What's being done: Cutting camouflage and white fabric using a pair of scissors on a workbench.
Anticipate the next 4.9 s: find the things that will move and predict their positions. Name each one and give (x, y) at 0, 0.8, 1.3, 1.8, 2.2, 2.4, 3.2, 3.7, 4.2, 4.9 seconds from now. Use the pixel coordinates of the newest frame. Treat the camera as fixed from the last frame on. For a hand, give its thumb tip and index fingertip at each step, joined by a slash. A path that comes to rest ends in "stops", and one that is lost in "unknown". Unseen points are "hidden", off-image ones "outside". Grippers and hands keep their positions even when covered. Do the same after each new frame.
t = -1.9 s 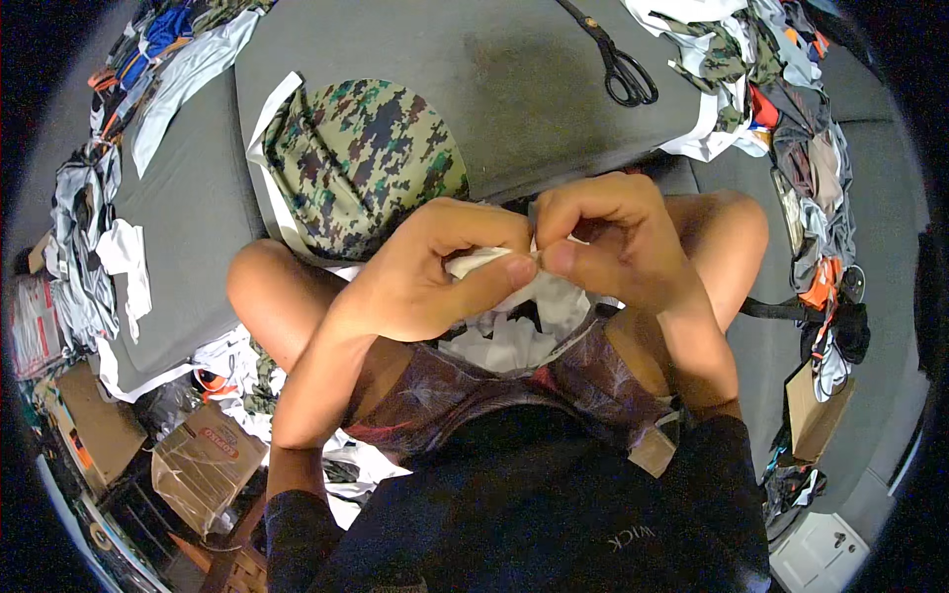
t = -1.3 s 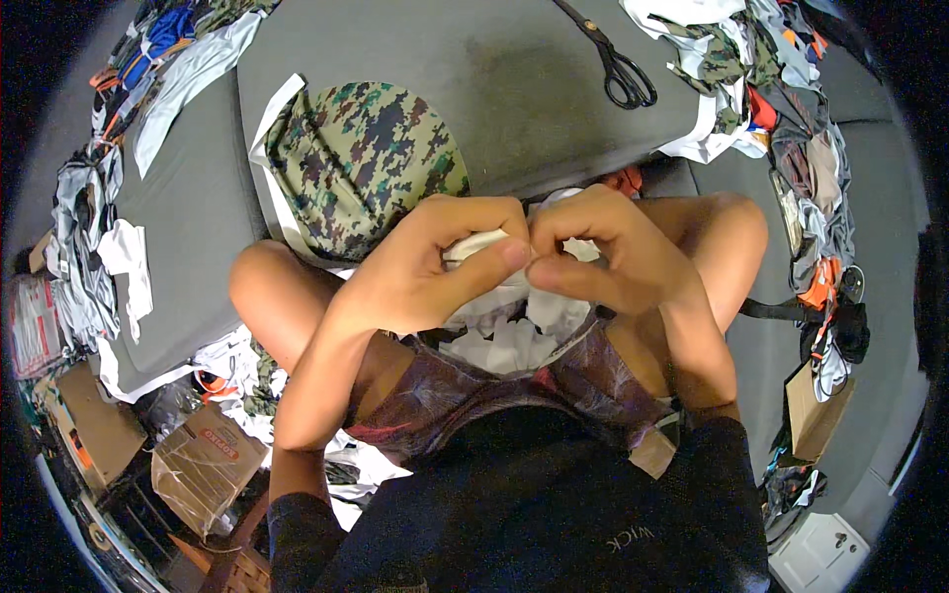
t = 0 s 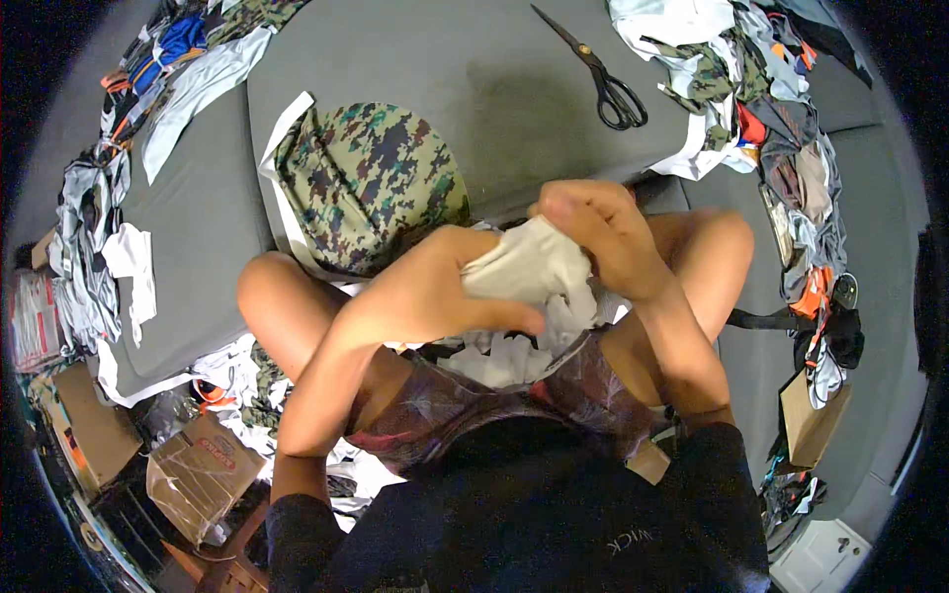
white fabric scrap: (526, 267) (518, 257) (530, 270) (545, 258) (538, 249) (541, 274) (538, 332) (542, 301) (524, 278) (526, 293)
left hand: (522, 282)/(519, 286) (523, 283)/(528, 277) (536, 319)/(531, 314) (535, 297)/(537, 294) (526, 240)/(535, 234) (523, 248)/(528, 262) (532, 339)/(508, 350) (525, 294)/(526, 301) (510, 263)/(503, 280) (522, 275)/(510, 297)
right hand: (538, 212)/(567, 256) (551, 279)/(564, 292) (559, 290)/(573, 309) (617, 251)/(633, 275) (570, 252)/(565, 245) (557, 256)/(548, 248) (565, 326)/(571, 357) (571, 299)/(573, 310) (544, 282)/(548, 272) (539, 286)/(561, 303)

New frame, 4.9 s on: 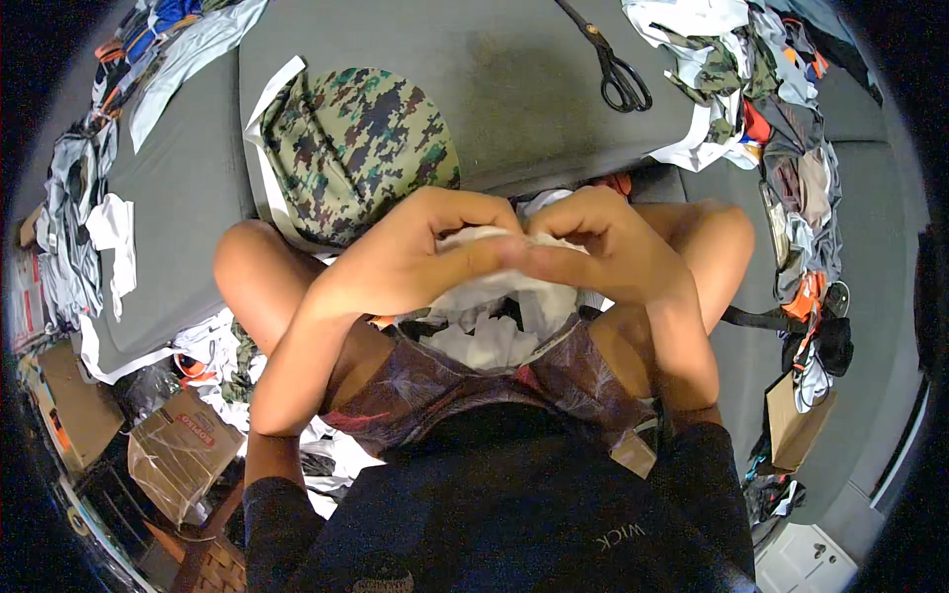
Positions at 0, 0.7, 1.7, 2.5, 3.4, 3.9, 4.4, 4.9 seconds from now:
white fabric scrap: (516, 270) (528, 246) (511, 289) (582, 150) (691, 244) hidden hidden hidden
camouflage and white fabric sheet: (356, 153) (356, 153) (356, 153) (356, 153) (356, 153) (356, 153) (372, 154) (377, 101)
black scissors: (607, 55) (607, 55) (607, 55) (607, 55) (607, 55) (607, 55) (599, 34) (669, 73)
left hand: (512, 250)/(498, 273) (504, 233)/(495, 253) (474, 231)/(447, 274) (558, 135)/(554, 160) (678, 333)/(675, 308) (278, 167)/(286, 150) (266, 93)/(264, 88) outside
right hand: (530, 263)/(552, 283) (567, 223)/(584, 252) (582, 225)/(573, 259) (724, 89)/(732, 115) (736, 116)/(726, 122) unknown

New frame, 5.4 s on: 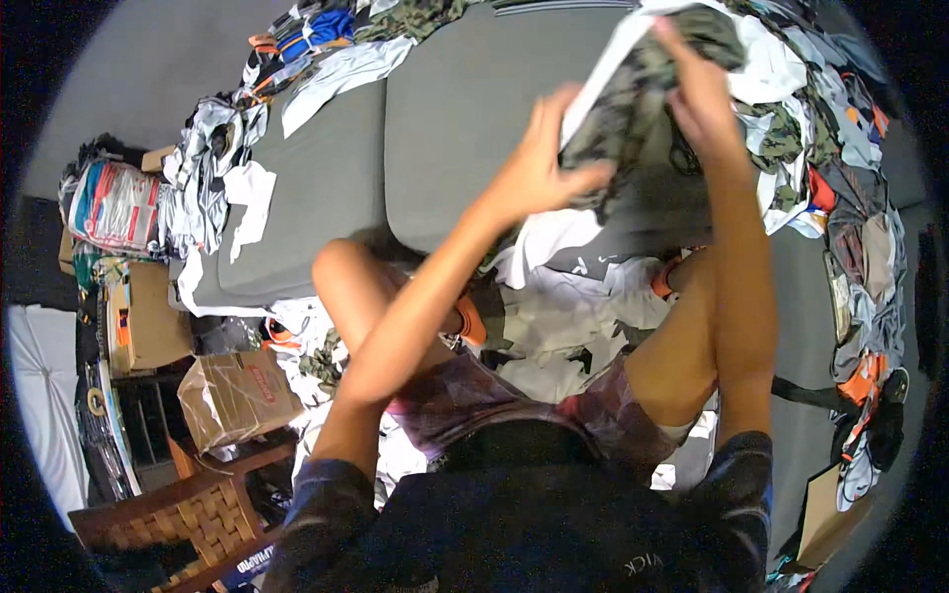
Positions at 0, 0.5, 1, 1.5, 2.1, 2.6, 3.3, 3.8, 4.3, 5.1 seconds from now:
camouflage and white fabric sheet: (623, 126) (608, 178) (523, 83) (477, 70) (477, 73) (498, 48) (426, 57) (469, 131) (437, 168) (440, 62)
left hand: (585, 159)/(573, 113) (377, 183)/(388, 183) (314, 61)/(309, 46) (408, 220)/(407, 143) (369, 211)/(363, 195) (287, 184)/(289, 169) (105, 297)/(108, 282) (222, 309)/(227, 287) (160, 195)/(162, 188) (157, 275)/(163, 261)
right hand: (665, 29)/(658, 47) (860, 111)/(847, 96) outside (635, 112)/(640, 87) (625, 111)/(619, 97) outside (761, 50)/(756, 17) (707, 116)/(694, 98) outside (738, 40)/(722, 29)

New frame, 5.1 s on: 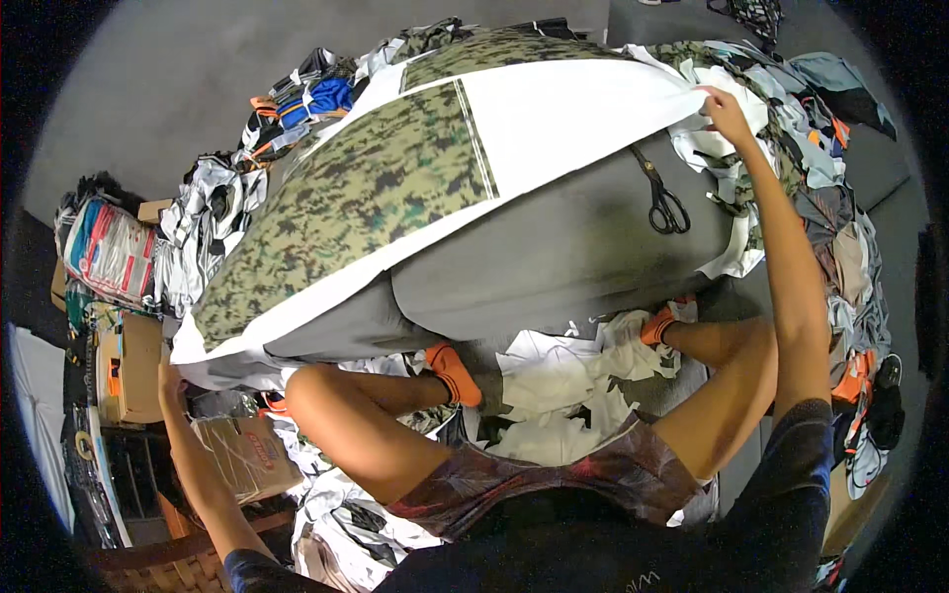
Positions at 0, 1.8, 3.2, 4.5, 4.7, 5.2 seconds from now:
camouflage and white fabric sheet: (445, 156) (432, 199) (421, 134) (427, 169) (424, 166) (417, 176)
black scissors: (657, 188) (657, 188) (640, 123) (535, 234) stops
left hand: (163, 345)/(168, 331) (298, 109)/(296, 107) (445, 152)/(455, 126) (424, 114)/(423, 108) (460, 135)/(471, 119) (467, 178)/(494, 127)

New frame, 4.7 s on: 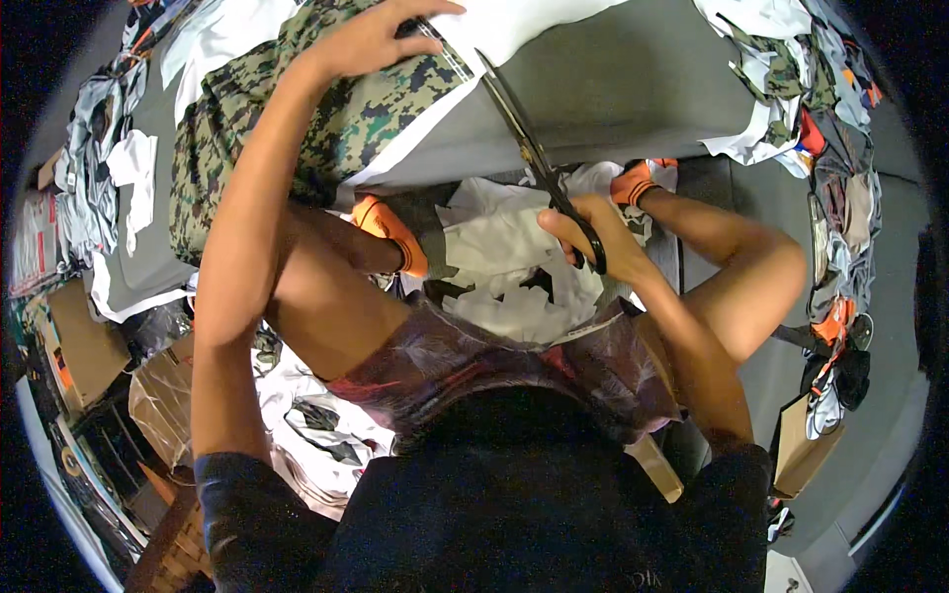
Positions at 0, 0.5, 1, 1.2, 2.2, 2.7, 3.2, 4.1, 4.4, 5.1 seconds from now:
camouflage and white fabric sheet: (378, 74) (376, 99) hidden hidden hidden hidden hidden (381, 85) stops
black scissors: (540, 168) (540, 157) (542, 155) (543, 153) (541, 155) (541, 158) (542, 161) (532, 132) stops
left hand: (430, 32)/(442, 7) (452, 103)/(484, 27) unknown
right hand: (540, 225)/(568, 250) (531, 216)/(559, 232) (531, 211)/(574, 233) (535, 209)/(572, 230) (534, 216)/(587, 235) unknown

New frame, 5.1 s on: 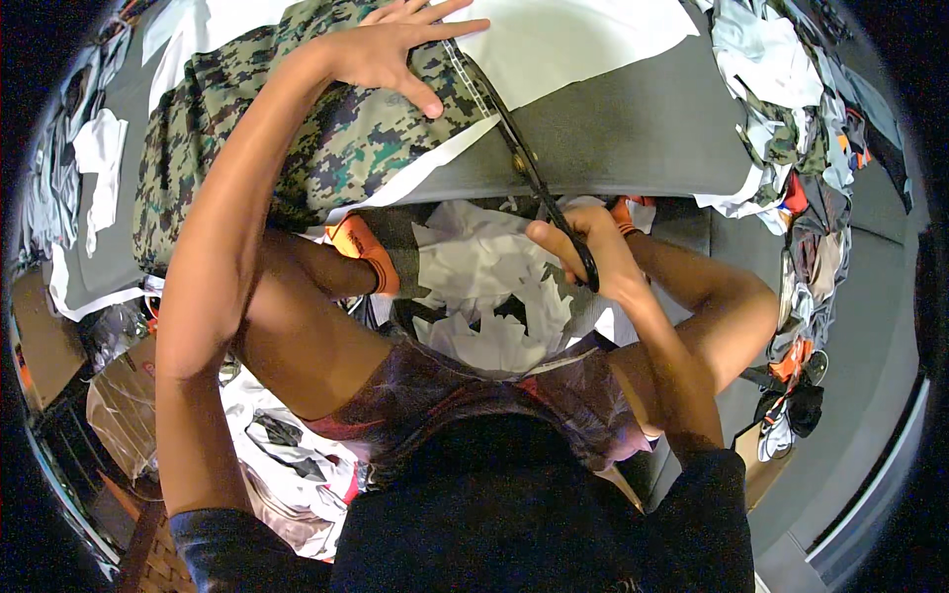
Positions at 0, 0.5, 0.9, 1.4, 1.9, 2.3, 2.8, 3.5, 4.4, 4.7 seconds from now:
camouflage and white fabric sheet: (389, 96) (391, 96) (373, 85) (398, 37) (414, 66) (399, 58) (407, 61) (403, 89) stops
black scissors: (528, 169) (531, 175) (549, 193) (616, 14) (659, 73) (578, 239) (564, 226) (556, 208) (561, 213) (566, 235)
left hand: (434, 115)/(484, 25) (433, 116)/(488, 30) (445, 84)/(458, 29) (409, 178)/(398, 164) (451, 234)/(442, 224) (508, 135)/(490, 63) (508, 148)/(474, 38) (516, 146)/(495, 36) unknown
right hand: (529, 234)/(568, 263) (529, 238)/(571, 270) (571, 265)/(599, 291) (613, 57)/(632, 63) (668, 132)/(675, 133) (590, 320)/(592, 322) (561, 292)/(577, 301) (551, 272)/(575, 291) (550, 276)/(582, 301) (558, 288)/(574, 306)

